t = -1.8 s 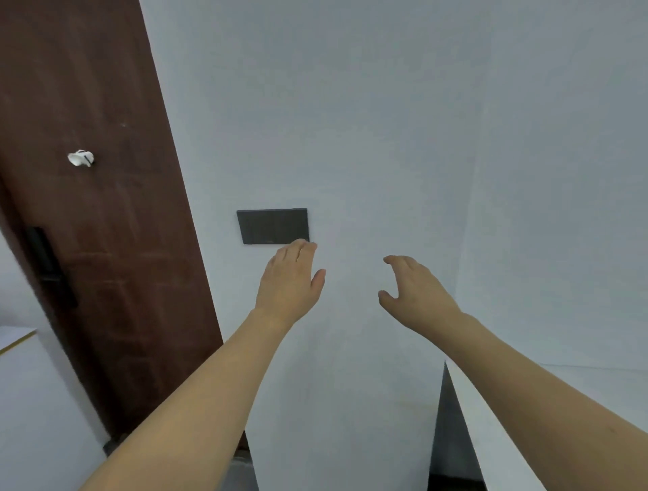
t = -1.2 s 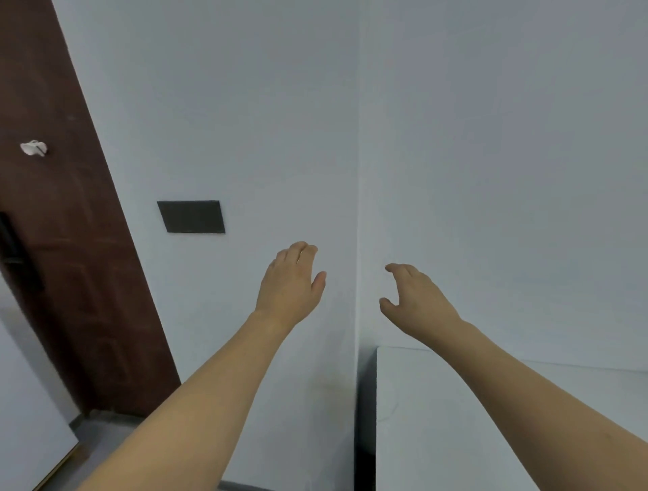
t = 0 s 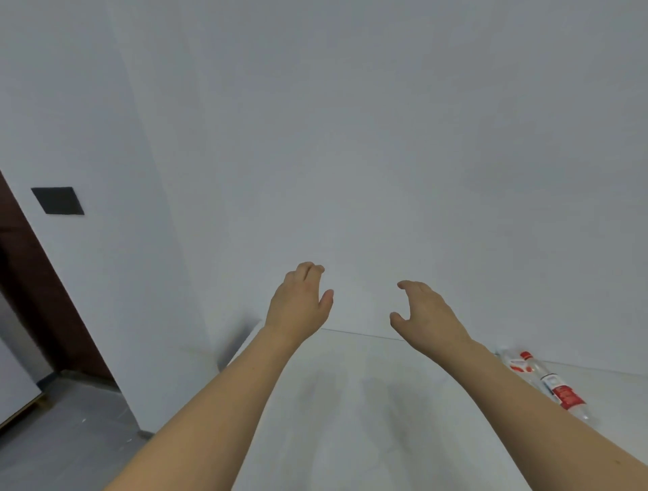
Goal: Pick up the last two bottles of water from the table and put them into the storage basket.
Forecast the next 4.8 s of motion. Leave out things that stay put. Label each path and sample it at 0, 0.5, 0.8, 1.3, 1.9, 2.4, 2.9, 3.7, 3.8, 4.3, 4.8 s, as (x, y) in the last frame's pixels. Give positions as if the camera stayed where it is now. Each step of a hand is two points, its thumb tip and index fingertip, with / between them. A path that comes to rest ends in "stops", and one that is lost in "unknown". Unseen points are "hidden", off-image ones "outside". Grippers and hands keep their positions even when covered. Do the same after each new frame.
white-capped water bottle with orange label: (524, 373) (524, 373) (524, 373) (524, 373) (517, 395) (513, 412) (566, 342) (504, 228) (425, 248) (171, 275) (31, 237)
red-capped water bottle with red label: (558, 388) (558, 388) (558, 388) (558, 392) (549, 395) (548, 395) (597, 332) (574, 199) (515, 213) (296, 225) (142, 205)
left hand: (328, 288)/(320, 266) (437, 310)/(422, 292) (497, 333)/(476, 319) (512, 350)/(501, 356) (519, 368)/(504, 375) (522, 391)/(502, 384) (555, 325)/(536, 313) (487, 113)/(472, 116) (423, 131)/(408, 131) (170, 166)/(165, 165) (30, 157)/(25, 155)
right hand: (393, 311)/(400, 280) (509, 327)/(509, 300) (588, 343)/(584, 323) (551, 385)/(560, 375) (540, 384)/(554, 369) (541, 385)/(553, 375) (589, 322)/(592, 308) (569, 145)/(573, 129) (506, 160)/(513, 145) (261, 177)/(284, 161) (107, 159)/(133, 157)

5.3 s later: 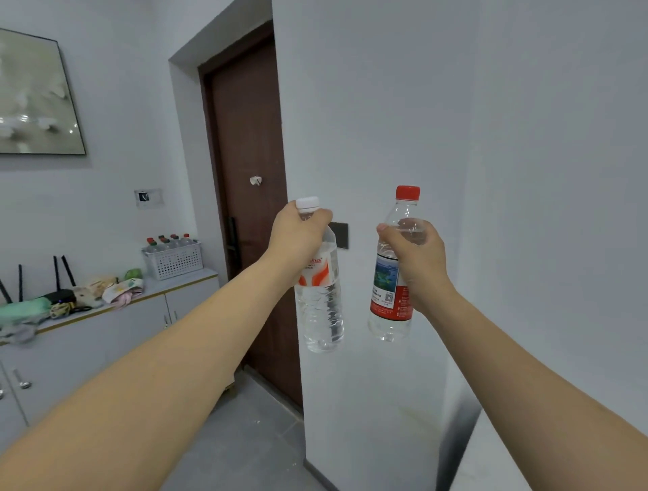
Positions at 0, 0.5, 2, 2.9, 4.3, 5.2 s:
white-capped water bottle with orange label: (318, 280) (219, 266) (177, 218) (176, 213) (176, 235) (177, 239)
red-capped water bottle with red label: (395, 266) (294, 257) (211, 217) (203, 216) (191, 239) (190, 242)
left hand: (325, 208)/(321, 209) (232, 213)/(227, 212) (182, 194)/(180, 195) (170, 197)/(168, 200) (182, 233)/(179, 233) (183, 240)/(177, 240)
right hand: (381, 224)/(397, 218) (280, 224)/(298, 219) (203, 202)/(212, 202) (198, 205)/(204, 203) (187, 233)/(188, 234) (188, 239)/(189, 237)

